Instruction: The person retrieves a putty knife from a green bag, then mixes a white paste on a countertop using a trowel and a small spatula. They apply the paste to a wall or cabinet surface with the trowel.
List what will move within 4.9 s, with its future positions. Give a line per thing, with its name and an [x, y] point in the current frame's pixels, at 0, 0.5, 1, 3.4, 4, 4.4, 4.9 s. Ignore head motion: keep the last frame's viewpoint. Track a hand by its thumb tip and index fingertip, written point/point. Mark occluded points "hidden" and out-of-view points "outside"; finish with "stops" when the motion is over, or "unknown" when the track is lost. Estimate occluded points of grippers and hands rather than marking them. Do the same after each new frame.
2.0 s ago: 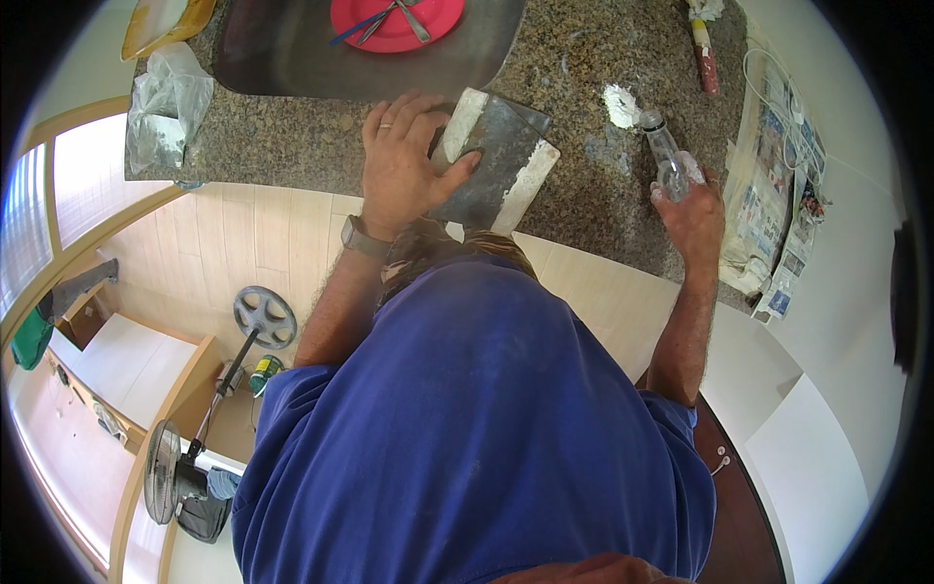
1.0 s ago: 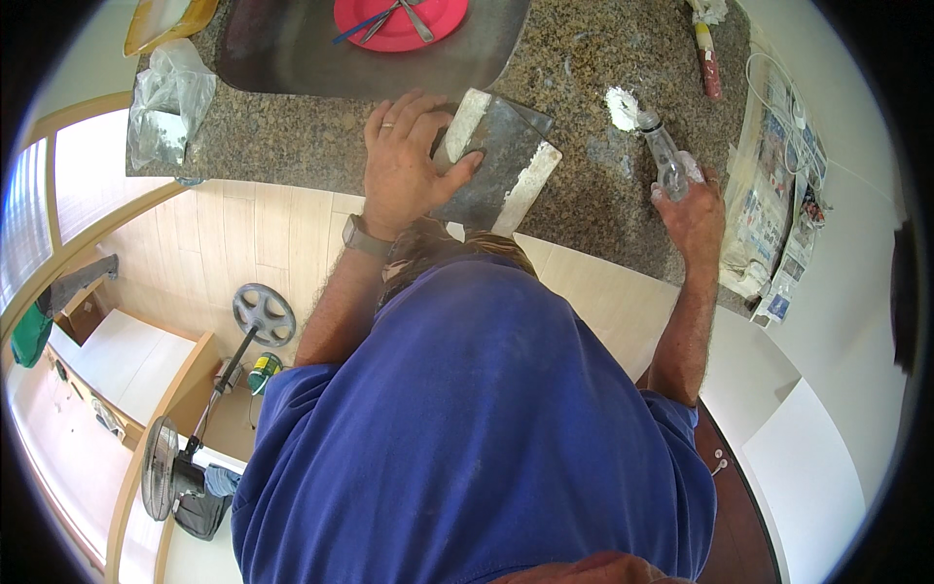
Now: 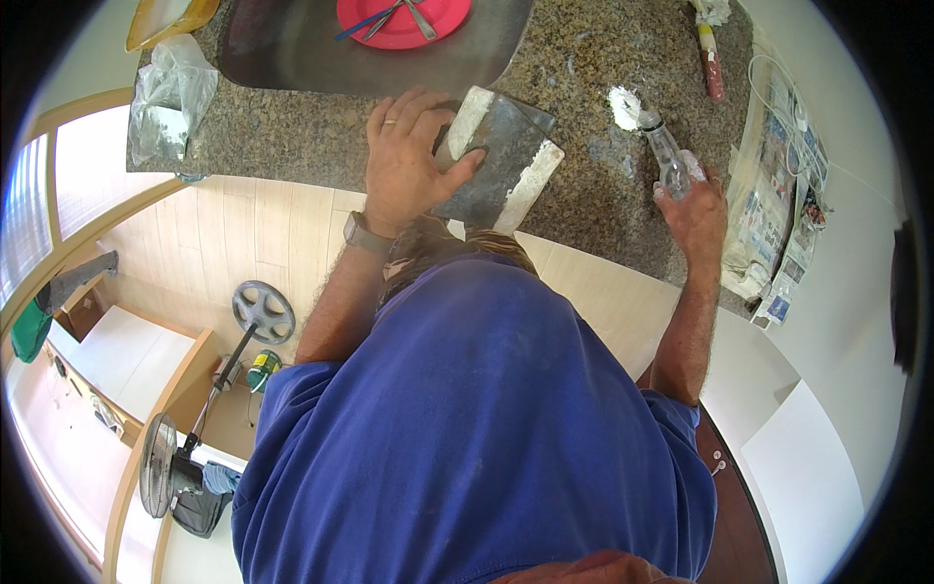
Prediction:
clear plastic bottle: [667, 156] [666, 153] [667, 153] [668, 154] [687, 154] [732, 81] [684, 18]
metal scraper with white grip: [485, 131] [485, 131] [485, 131] [485, 131] [480, 130] [474, 125] [448, 121]
metal scraper with white grip: [505, 174] [505, 174] [505, 174] [505, 174] [503, 172] [493, 164] [489, 150]
right hand: [663, 190]/[687, 160] [664, 189]/[688, 156] [664, 188]/[687, 159] [667, 191]/[692, 165] [670, 180]/[694, 152] [725, 76]/[752, 63] [659, 18]/[683, 13]

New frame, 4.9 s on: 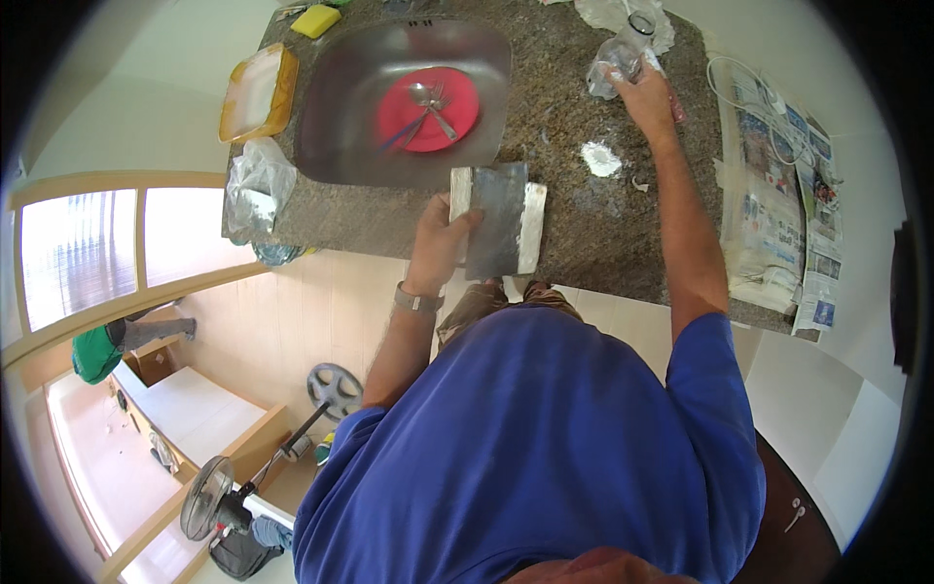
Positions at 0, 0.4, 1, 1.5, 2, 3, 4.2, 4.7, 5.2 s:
clear plastic bottle: [617, 61] [601, 85] stops
metal scraper with white grip: [470, 204] [487, 219] [492, 198] [500, 199] [504, 199] [505, 199] [553, 181] [563, 187] [566, 188]
metal scraper with white grip: [505, 223] [534, 221] [643, 222] [651, 196] [651, 189] [644, 184] [645, 229] [632, 180] [624, 170]
left hand: [476, 214]/[470, 200] [497, 221]/[494, 199] [476, 193]/[472, 179] [479, 195]/[476, 179] [479, 194]/[478, 179] [480, 194]/[479, 182] [535, 172]/[521, 163] [547, 176]/[531, 167] [548, 179]/[534, 172]
right hand: [599, 71]/[623, 57] [567, 218]/[574, 196] [654, 211]/[652, 204] [645, 187]/[653, 185] [642, 180]/[648, 175] [641, 184]/[644, 177] [652, 214]/[649, 211] [635, 194]/[641, 187] [635, 197]/[636, 184]

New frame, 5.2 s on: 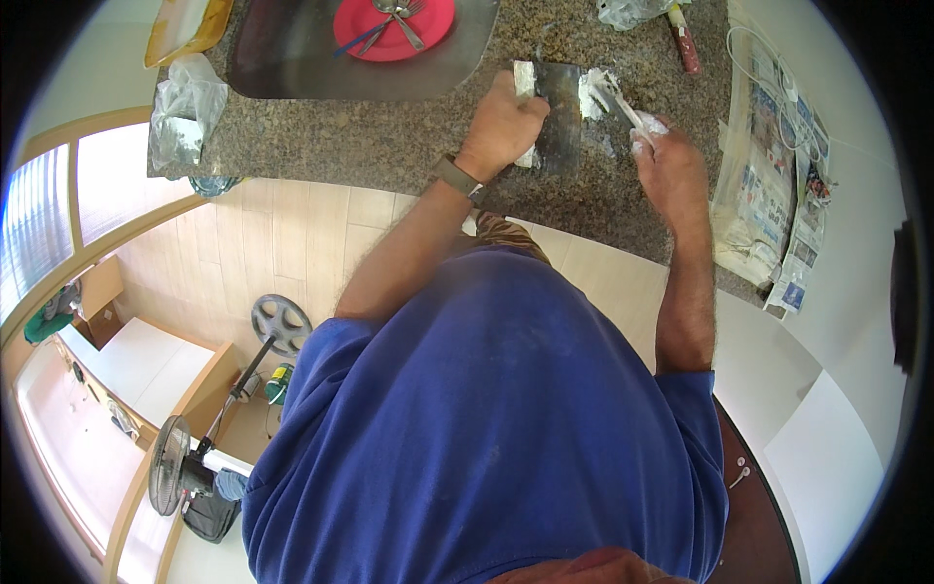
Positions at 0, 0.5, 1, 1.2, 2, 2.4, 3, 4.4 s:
metal scraper with white grip: [549, 114] [547, 114] [549, 108] [557, 106] [574, 110] [559, 112] [550, 112] [549, 111]
metal scraper with white grip: [619, 107] [614, 100] [629, 167] [611, 149] [626, 138] [631, 119] [623, 109] [630, 119]
left hand: [537, 102]/[518, 91] [535, 102]/[514, 95] [540, 94]/[516, 83] [549, 92]/[524, 78] [565, 92]/[538, 81] [548, 94]/[521, 81] [538, 97]/[515, 87] [535, 96]/[518, 82]
right hand: [638, 140]/[639, 126] [633, 125]/[633, 109] [644, 153]/[638, 146] [632, 138]/[627, 132] [633, 137]/[639, 139] [639, 135]/[647, 137] stops

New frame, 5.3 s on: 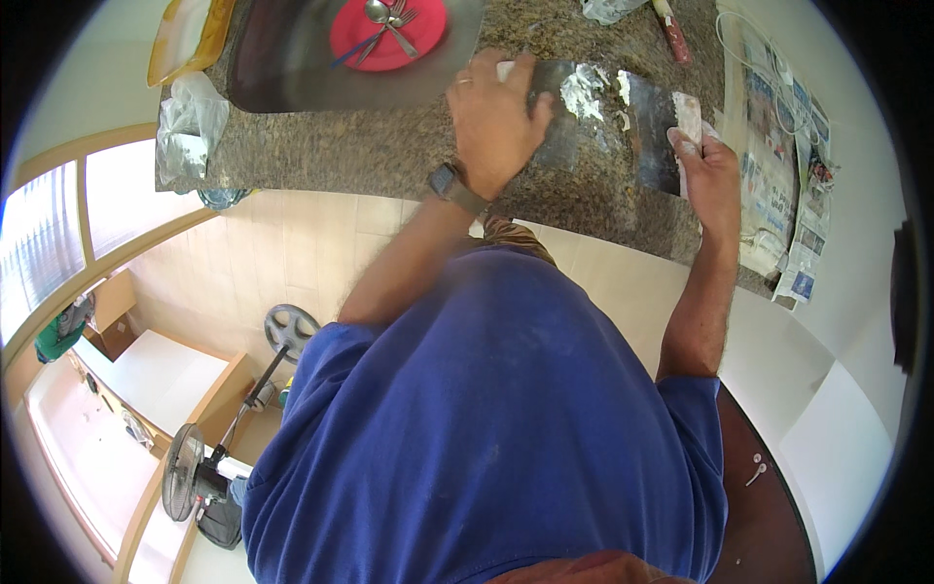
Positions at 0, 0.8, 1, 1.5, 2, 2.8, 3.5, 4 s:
metal scraper with white grip: [550, 112] [538, 111] [538, 111] [531, 105] [533, 106] [535, 107] [548, 104] [559, 119]
metal scraper with white grip: [660, 136] [649, 126] [626, 95] [630, 111] [612, 131] [655, 153] [608, 128] [670, 137]
left hand: [549, 98]/[525, 59] [503, 137]/[496, 128] [512, 111]/[490, 85] [508, 91]/[485, 70] [517, 88]/[482, 64] [521, 100]/[476, 70] [540, 88]/[526, 75] [545, 97]/[548, 82]
right hand: [673, 132]/[671, 135] [664, 135]/[666, 135] [641, 114]/[649, 117] [651, 142]/[656, 141] [638, 152]/[627, 130] [668, 147]/[664, 142] [621, 116]/[617, 113] [683, 140]/[677, 129]

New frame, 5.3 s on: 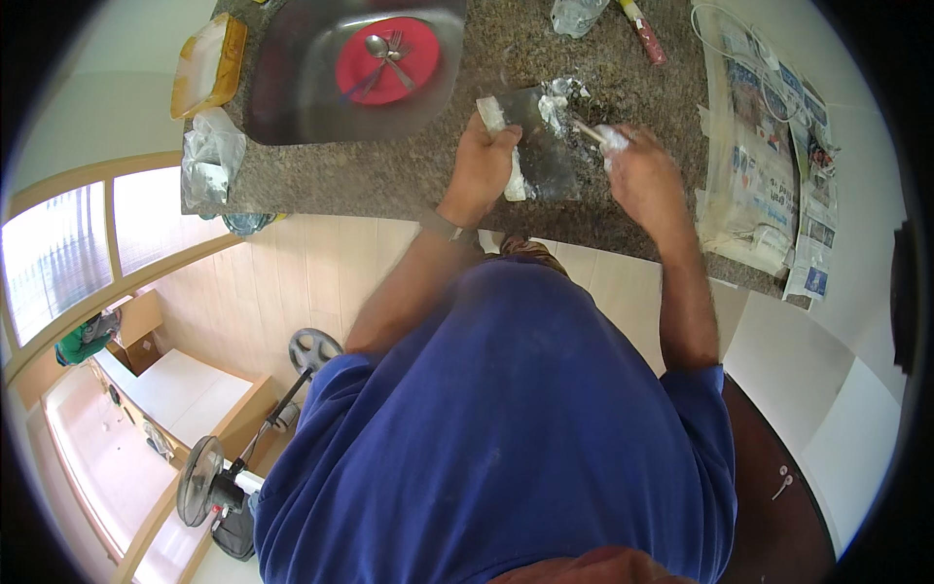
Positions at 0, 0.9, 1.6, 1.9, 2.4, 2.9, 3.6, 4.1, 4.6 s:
metal scraper with white grip: [531, 145] [507, 143] [512, 134] [517, 134] [521, 144] [510, 140] [397, 235] [283, 368] [254, 382]
metal scraper with white grip: [591, 134] [592, 98] [617, 145] [586, 147] [609, 130] [593, 144] [628, 145] [300, 361] [266, 382]
left hand: [515, 127]/[513, 111] [491, 129]/[489, 110] [499, 120]/[496, 103] [504, 118]/[496, 105] [509, 133]/[502, 111] [487, 137]/[507, 116] [367, 247]/[381, 216] [276, 374]/[273, 357] [250, 386]/[245, 370]
right hand: [612, 160]/[605, 141] [613, 127]/[611, 118] [624, 132]/[625, 129] [593, 131]/[588, 127] [634, 122]/[627, 108] [619, 163]/[601, 135] [634, 141]/[638, 113] [325, 362]/[292, 367] [280, 379]/[259, 378]

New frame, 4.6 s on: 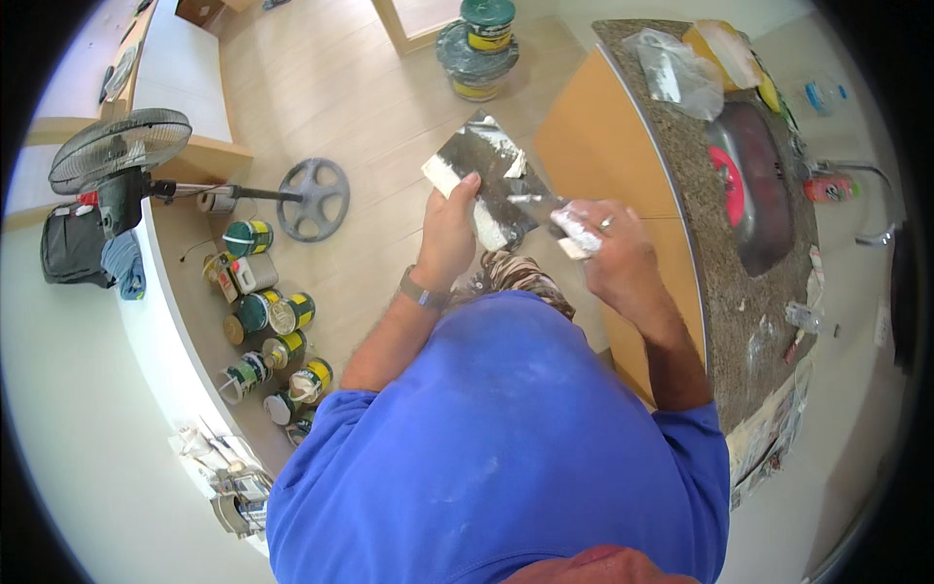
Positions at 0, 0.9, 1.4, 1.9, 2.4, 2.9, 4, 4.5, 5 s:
metal scraper with white grip: [485, 181] [432, 40] outside [411, 0] outside outside outside hidden hidden
metal scraper with white grip: [553, 220] [505, 42] [458, 8] [480, 11] outside outside outside hidden hidden
left hand: [480, 177]/[488, 159] [417, 35]/[427, 29] [408, 8]/outside [398, 20]/outside outside outside outside unknown
right hand: [583, 246]/[566, 213] [520, 51]/[510, 42] outside [498, 0]/outside outside outside outside unknown

